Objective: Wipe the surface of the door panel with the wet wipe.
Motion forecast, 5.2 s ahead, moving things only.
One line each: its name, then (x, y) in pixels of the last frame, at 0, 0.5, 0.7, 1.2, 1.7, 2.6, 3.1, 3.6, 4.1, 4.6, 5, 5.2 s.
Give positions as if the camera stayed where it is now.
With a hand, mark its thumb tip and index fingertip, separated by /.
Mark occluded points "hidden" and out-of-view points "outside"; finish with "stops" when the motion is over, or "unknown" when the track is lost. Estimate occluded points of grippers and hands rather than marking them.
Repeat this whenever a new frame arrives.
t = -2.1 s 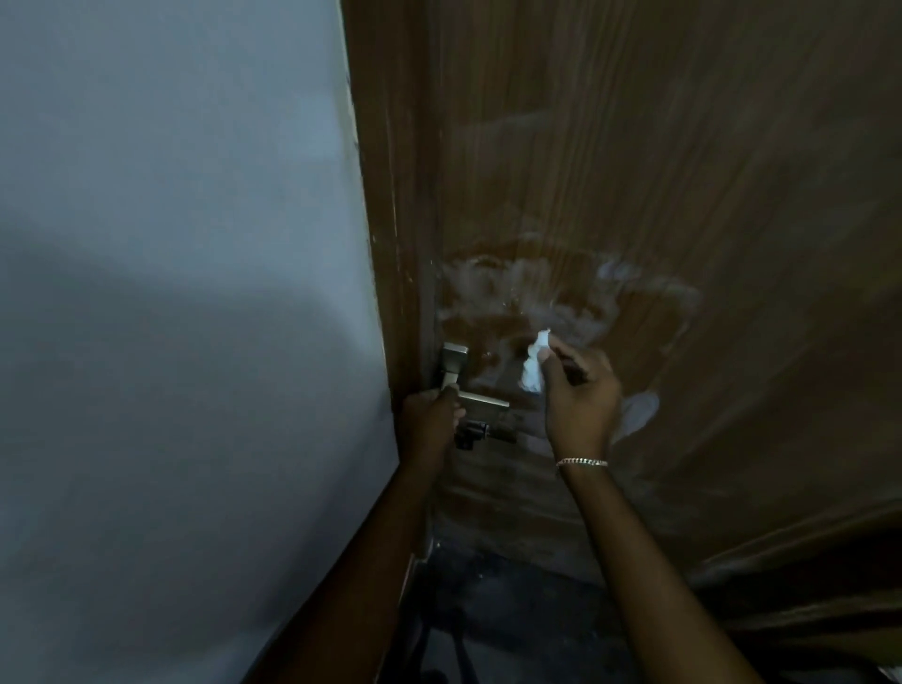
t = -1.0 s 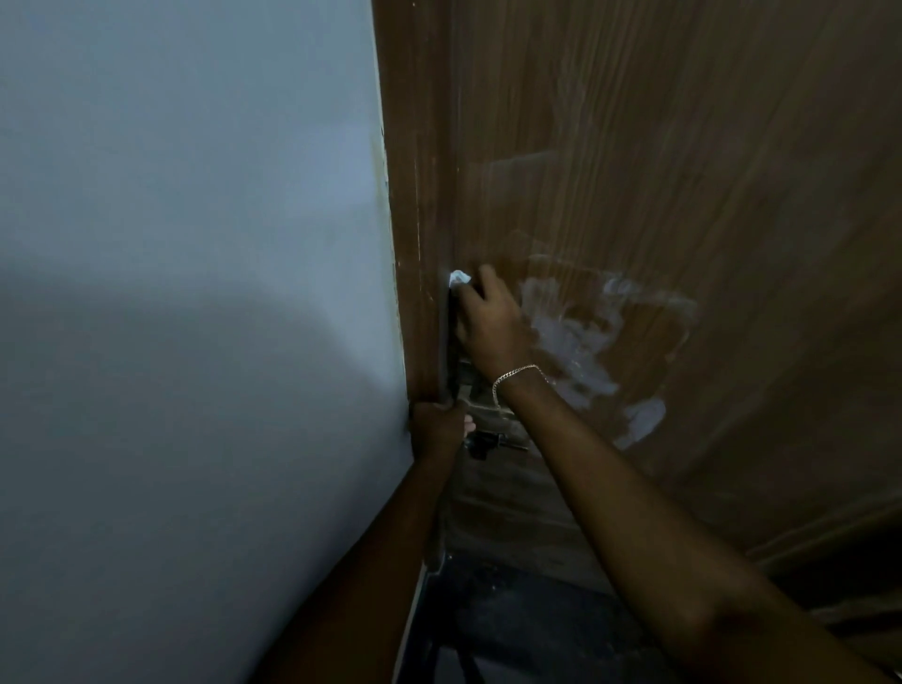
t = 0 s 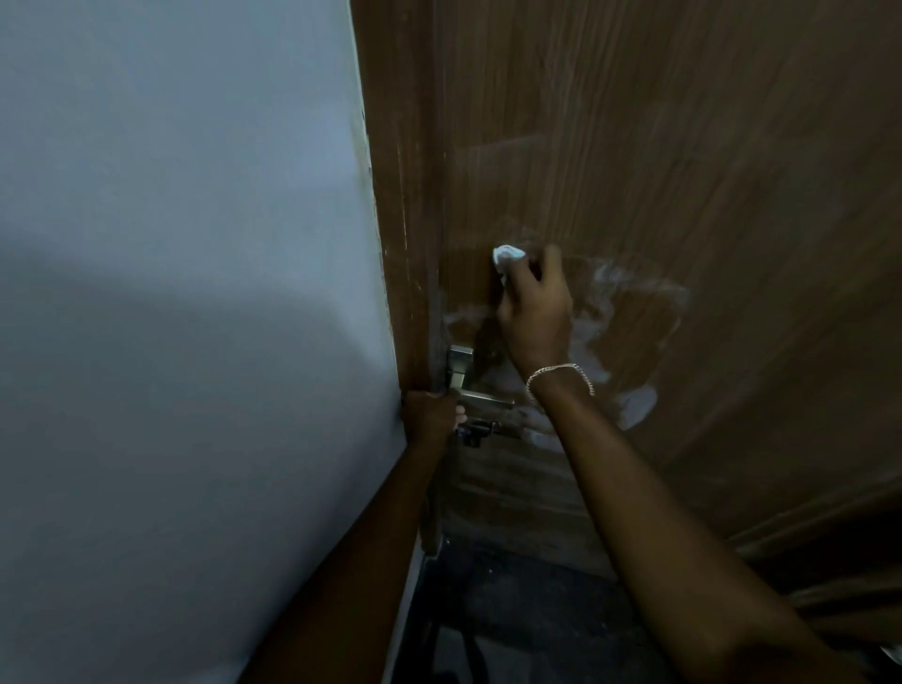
white wet wipe: (507, 257) (542, 295) (534, 280) (604, 296) (601, 292) (622, 317) (582, 325) (594, 319) (567, 319) (572, 313) (549, 303) (538, 331)
right hand: (508, 280)/(505, 259) (545, 313)/(542, 294) (538, 299)/(533, 283) (612, 309)/(601, 295) (611, 304)/(600, 295) (627, 327)/(621, 315) (588, 344)/(582, 329) (596, 330)/(591, 323) (572, 336)/(569, 318) (572, 332)/(569, 318) (551, 323)/(549, 309) (543, 349)/(540, 332)

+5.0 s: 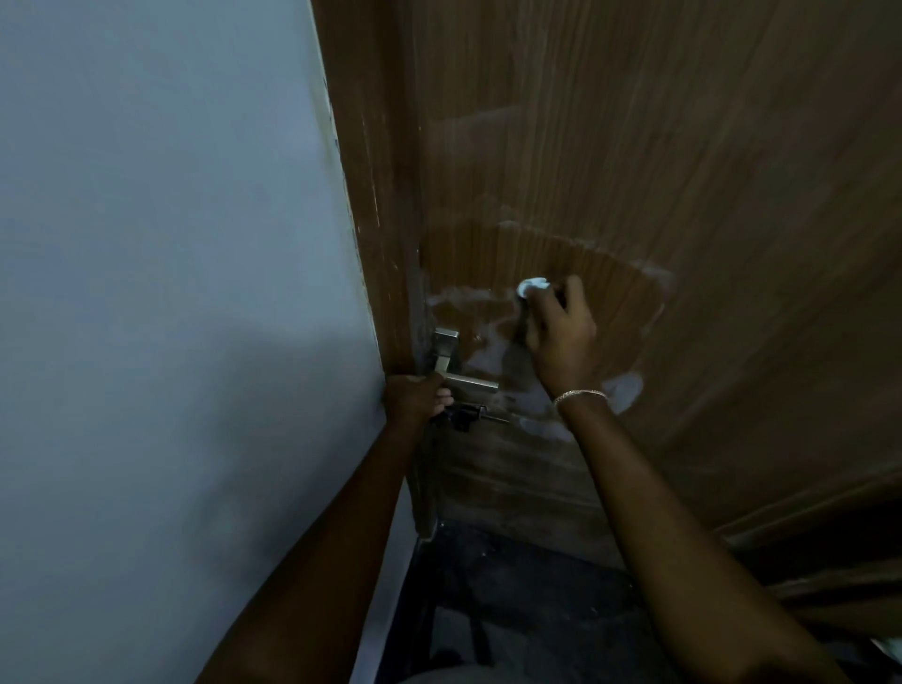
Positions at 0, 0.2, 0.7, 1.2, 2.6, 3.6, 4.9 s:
white wet wipe: (531, 288) (521, 316) (504, 281) (468, 300) (427, 307) (465, 327) (506, 331)
right hand: (533, 308)/(531, 293) (525, 335)/(523, 317) (505, 301)/(504, 282) (470, 324)/(469, 305) (434, 335)/(428, 317) (474, 345)/(466, 328) (511, 354)/(506, 335)

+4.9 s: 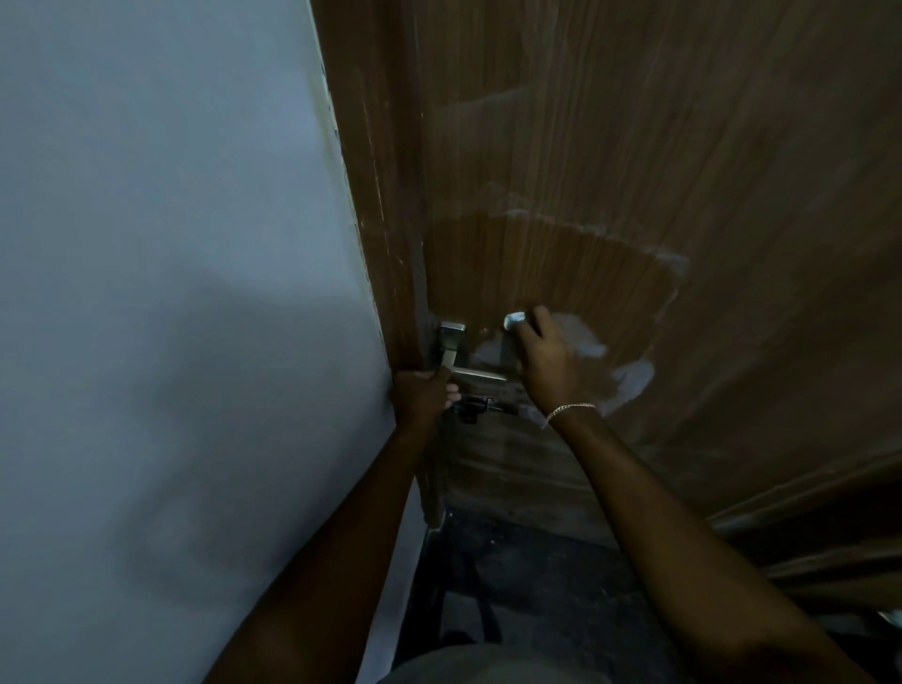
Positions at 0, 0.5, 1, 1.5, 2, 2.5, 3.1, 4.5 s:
white wet wipe: (514, 320) (574, 318) (577, 324) (620, 345) (600, 331) (589, 359) (555, 331) (536, 337)
right hand: (520, 343)/(515, 325) (582, 336)/(574, 319) (585, 349)/(576, 327) (620, 362)/(613, 345) (600, 349)/(595, 339) (596, 378)/(587, 358) (559, 351)/(553, 334) (538, 360)/(534, 337)

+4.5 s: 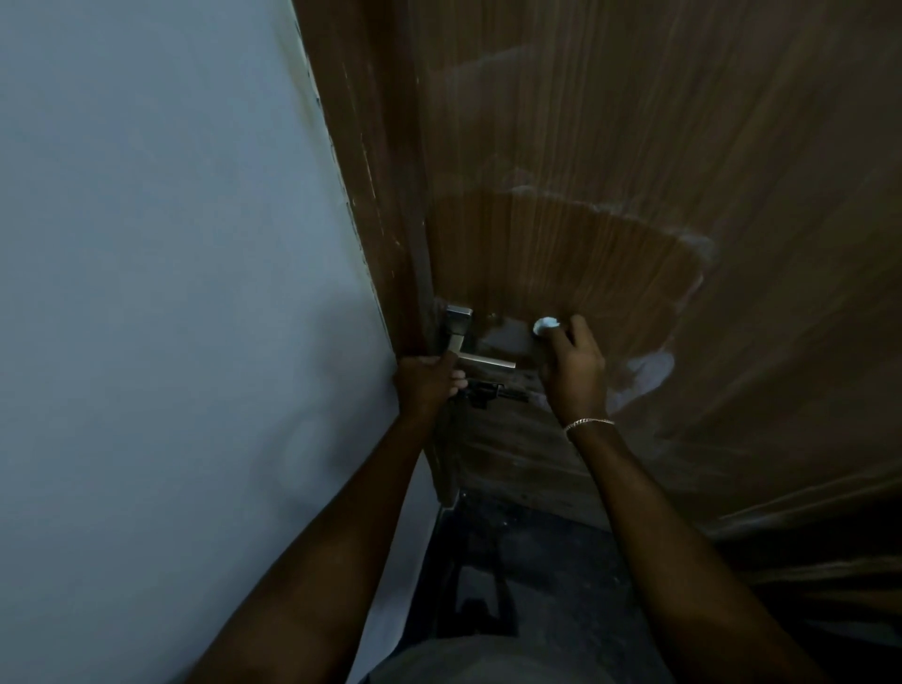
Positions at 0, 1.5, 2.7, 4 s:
white wet wipe: (545, 326) (499, 329) (573, 348) (598, 367)
right hand: (547, 350)/(543, 327) (509, 358)/(502, 333) (582, 369)/(576, 355) (607, 382)/(598, 367)

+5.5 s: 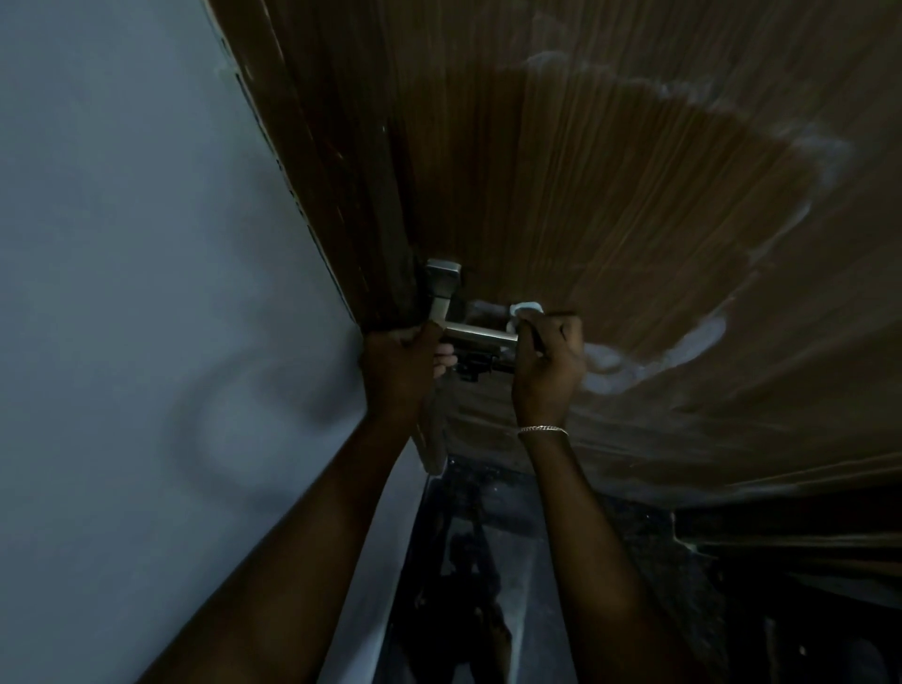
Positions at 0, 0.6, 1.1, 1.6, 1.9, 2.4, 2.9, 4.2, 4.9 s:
white wet wipe: (524, 312) (508, 311) (473, 313) (472, 306) (481, 323) (473, 325) (517, 335) (587, 352) (617, 366)
right hand: (525, 324)/(523, 315) (513, 327)/(509, 309) (483, 327)/(477, 317) (482, 326)/(475, 310) (486, 344)/(485, 340) (474, 349)/(470, 341) (516, 354)/(512, 342) (595, 355)/(584, 348) (629, 367)/(621, 362)

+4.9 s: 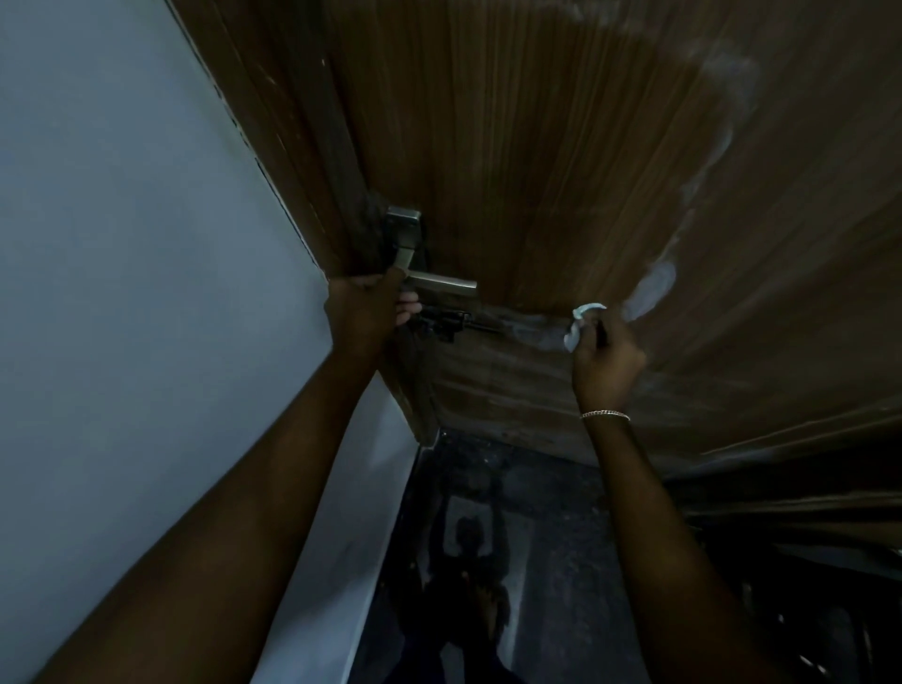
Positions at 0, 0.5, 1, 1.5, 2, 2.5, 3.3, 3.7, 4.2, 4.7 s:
white wet wipe: (582, 319) (552, 313) (532, 323) (486, 294) (425, 304) (405, 289) (466, 298) (474, 305) (490, 318) (541, 319)
left hand: (398, 271)/(405, 281) (402, 269)/(402, 274) (387, 279)/(390, 257) (384, 288)/(389, 257) (379, 295)/(387, 257) (378, 303)/(387, 261) (379, 296)/(387, 258) stops
right hand: (594, 320)/(585, 315) (560, 321)/(552, 312) (542, 331)/(535, 323) (493, 307)/(485, 298) (436, 291)/(435, 293) (408, 298)/(405, 289) (468, 301)/(464, 305) (471, 305)/(468, 317) (498, 322)/(497, 319) (551, 320)/(549, 320)

